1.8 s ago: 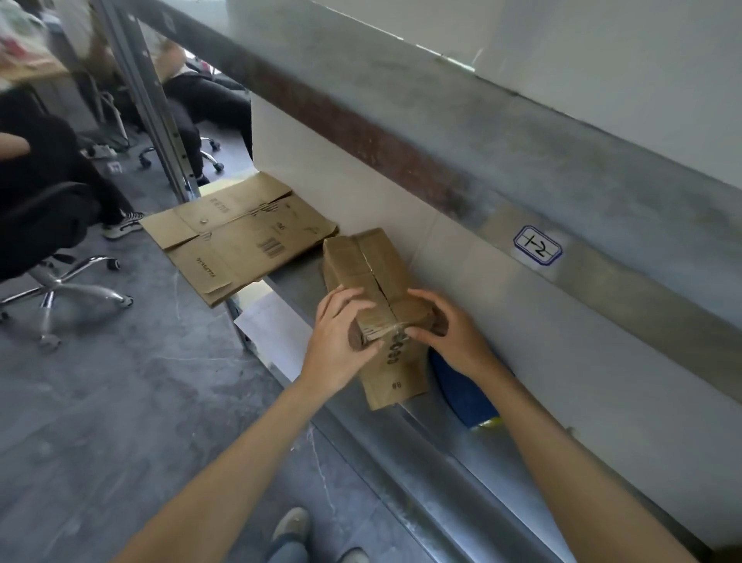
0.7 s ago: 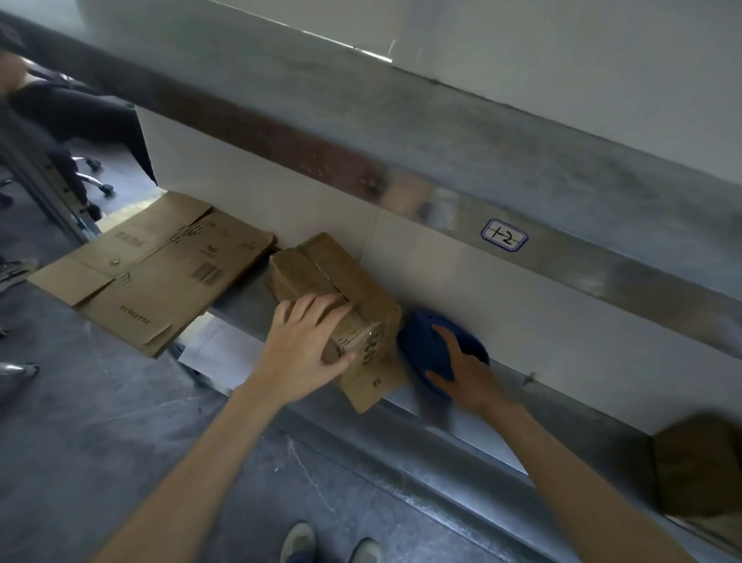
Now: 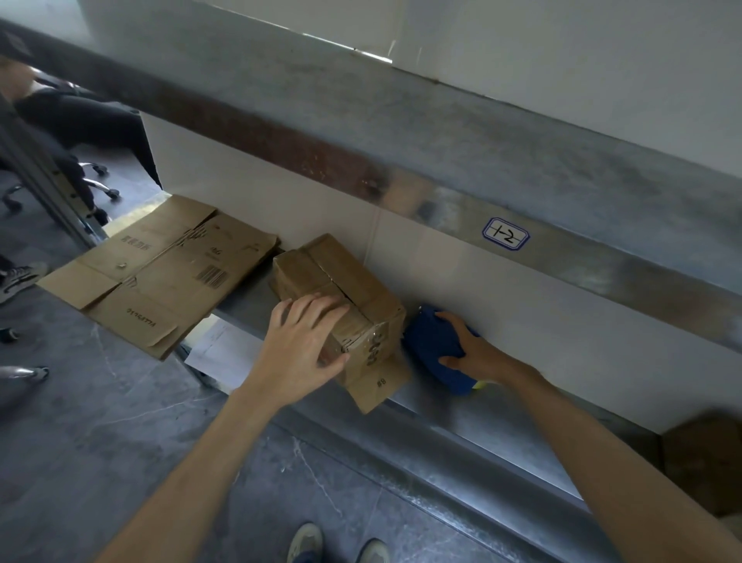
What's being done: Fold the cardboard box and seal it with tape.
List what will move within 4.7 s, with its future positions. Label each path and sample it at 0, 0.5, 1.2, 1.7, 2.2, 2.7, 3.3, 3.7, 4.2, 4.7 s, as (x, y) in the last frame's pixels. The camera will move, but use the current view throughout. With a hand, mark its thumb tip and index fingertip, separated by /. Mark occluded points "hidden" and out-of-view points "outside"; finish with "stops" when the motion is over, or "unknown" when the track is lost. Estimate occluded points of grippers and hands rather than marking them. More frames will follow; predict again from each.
blue tape dispenser: (443, 349) (455, 331) (436, 329) (418, 337) (405, 349) (401, 358) (402, 359) (448, 368) (453, 368) (450, 361)
left hand: (351, 353)/(345, 309) (365, 325)/(364, 298) (365, 353)/(360, 316) (347, 307)/(349, 292) (339, 321)/(370, 310) (340, 339)/(368, 317) (334, 329)/(365, 320) (324, 341)/(334, 329) (333, 354)/(339, 331) (333, 346)/(340, 331)
right hand: (439, 358)/(436, 311) (448, 337)/(440, 303) (423, 350)/(414, 302) (412, 361)/(398, 311) (399, 376)/(381, 325) (397, 383)/(379, 331) (399, 380)/(378, 331) (447, 392)/(419, 351) (448, 387)/(421, 344) (445, 381)/(418, 337)

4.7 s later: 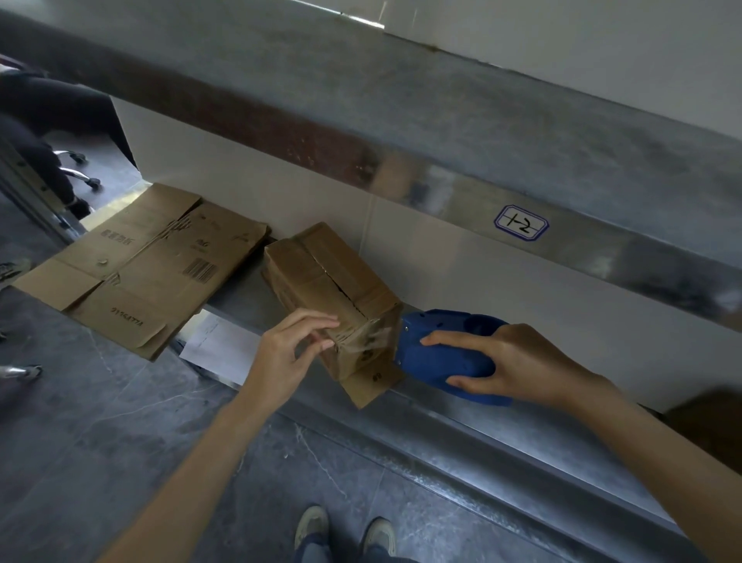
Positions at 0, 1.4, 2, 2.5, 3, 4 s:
small brown cardboard box with blue label: (332, 300) (313, 288) (316, 286) (307, 287) (313, 283) (314, 283)
blue tape dispenser: (454, 355) (445, 347) (445, 339) (420, 330) (469, 306) (417, 284)
left hand: (331, 341)/(338, 326) (342, 345)/(337, 314) (375, 360)/(382, 295) (343, 353)/(363, 305) (337, 350)/(361, 301) (337, 347)/(363, 304)
right hand: (449, 375)/(421, 331) (447, 371)/(422, 326) (447, 364)/(422, 317) (422, 359)/(394, 319) (470, 346)/(439, 304) (411, 325)/(386, 290)

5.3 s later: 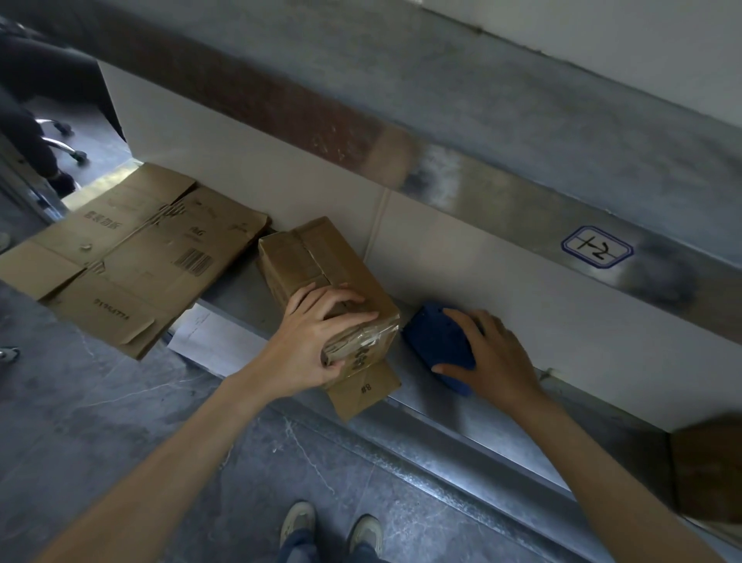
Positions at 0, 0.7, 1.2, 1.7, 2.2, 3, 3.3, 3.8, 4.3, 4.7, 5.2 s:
blue tape dispenser: (443, 345) (459, 357) stops
left hand: (347, 360)/(373, 308) (348, 358)/(365, 311) (355, 356)/(337, 303) (353, 340)/(332, 296) (345, 343)/(331, 296) (323, 346)/(327, 298) (321, 352)/(329, 294) (321, 341)/(326, 295) (350, 337)/(327, 289) (355, 335)/(330, 293) (353, 345)/(327, 291)
right hand: (434, 367)/(446, 311) (374, 342)/(383, 292) (384, 336)/(371, 288) (370, 332)/(370, 296) (370, 335)/(367, 299) (392, 313)/(370, 295) (396, 315)/(370, 294) (391, 306)/(374, 281) (368, 320)/(369, 284) (357, 330)/(365, 288) (364, 342)/(367, 290)

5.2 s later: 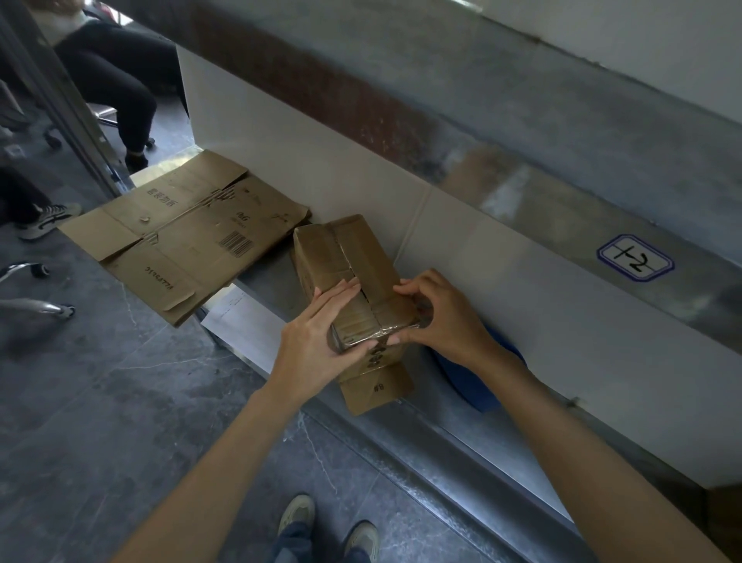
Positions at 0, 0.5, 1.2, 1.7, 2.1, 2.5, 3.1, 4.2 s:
left hand: (374, 340)/(355, 284) (376, 349)/(358, 278) (393, 355)/(379, 280) (353, 293)/(346, 245) (344, 291)/(344, 213) (343, 294)/(344, 214) (344, 288)/(346, 215) (344, 287)/(362, 239)
right hand: (385, 338)/(395, 289) (401, 337)/(394, 286) (418, 315)/(422, 266) (393, 299)/(420, 277) (385, 282)/(431, 268) (390, 281)/(426, 270) (394, 279)/(442, 267) (364, 283)/(395, 258)

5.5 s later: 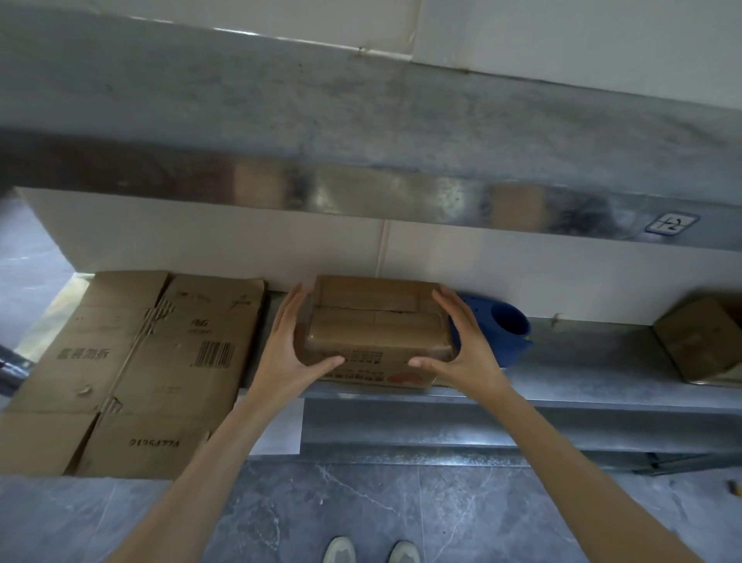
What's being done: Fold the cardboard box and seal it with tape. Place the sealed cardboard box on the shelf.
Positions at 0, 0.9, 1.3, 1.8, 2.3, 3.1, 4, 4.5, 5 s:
small brown cardboard box with blue label: (376, 329) (370, 321) (368, 318) (372, 318) (376, 323) (375, 320) (369, 311) (392, 289) (502, 292)
left hand: (345, 357)/(310, 285) (314, 370)/(293, 320) (321, 368)/(296, 321) (326, 357)/(294, 303) (328, 369)/(291, 303) (342, 386)/(302, 305) (331, 349)/(301, 292) (348, 319)/(319, 265) (520, 312)/(503, 252)
right hand: (408, 356)/(432, 289) (429, 352)/(451, 326) (426, 363)/(453, 314) (433, 353)/(462, 301) (445, 315)/(465, 317) (417, 323)/(452, 274) (422, 337)/(436, 294) (462, 320)/(486, 272) (641, 318)/(665, 276)

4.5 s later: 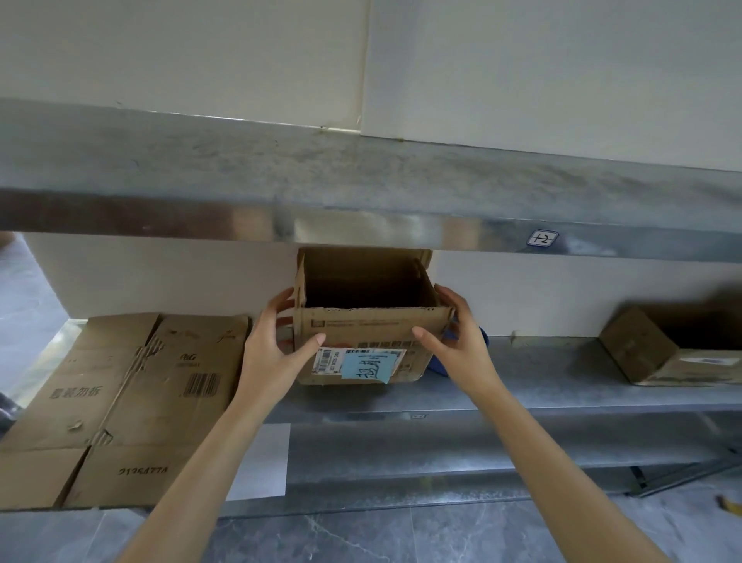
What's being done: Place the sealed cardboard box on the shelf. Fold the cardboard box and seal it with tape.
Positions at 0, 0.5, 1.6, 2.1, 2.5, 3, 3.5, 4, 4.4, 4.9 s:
small brown cardboard box with blue label: (368, 319) (467, 316) (538, 340) (548, 340) (570, 346) stops
flattened cardboard box with barcode: (122, 404) (122, 404) (122, 404) (122, 404) (122, 404) (122, 404) (122, 404) (122, 404) (197, 419) (234, 398)
left hand: (322, 336)/(296, 291) (465, 321)/(444, 272) (587, 353)/(573, 312) (591, 351)/(566, 310) (511, 332)/(471, 297) (317, 364)/(283, 326) (208, 357)/(180, 325) (112, 381)/(87, 354) (94, 387)/(65, 360) (128, 375)/(89, 347)
right hand: (418, 330)/(435, 290) (560, 319)/(575, 284) (672, 342)/(688, 304) (677, 318)/(670, 295) (573, 312)/(569, 277) (394, 328)/(394, 290) (276, 341)/(278, 306) (210, 384)/(228, 344) (191, 398)/(224, 354) (215, 374)/(262, 318)

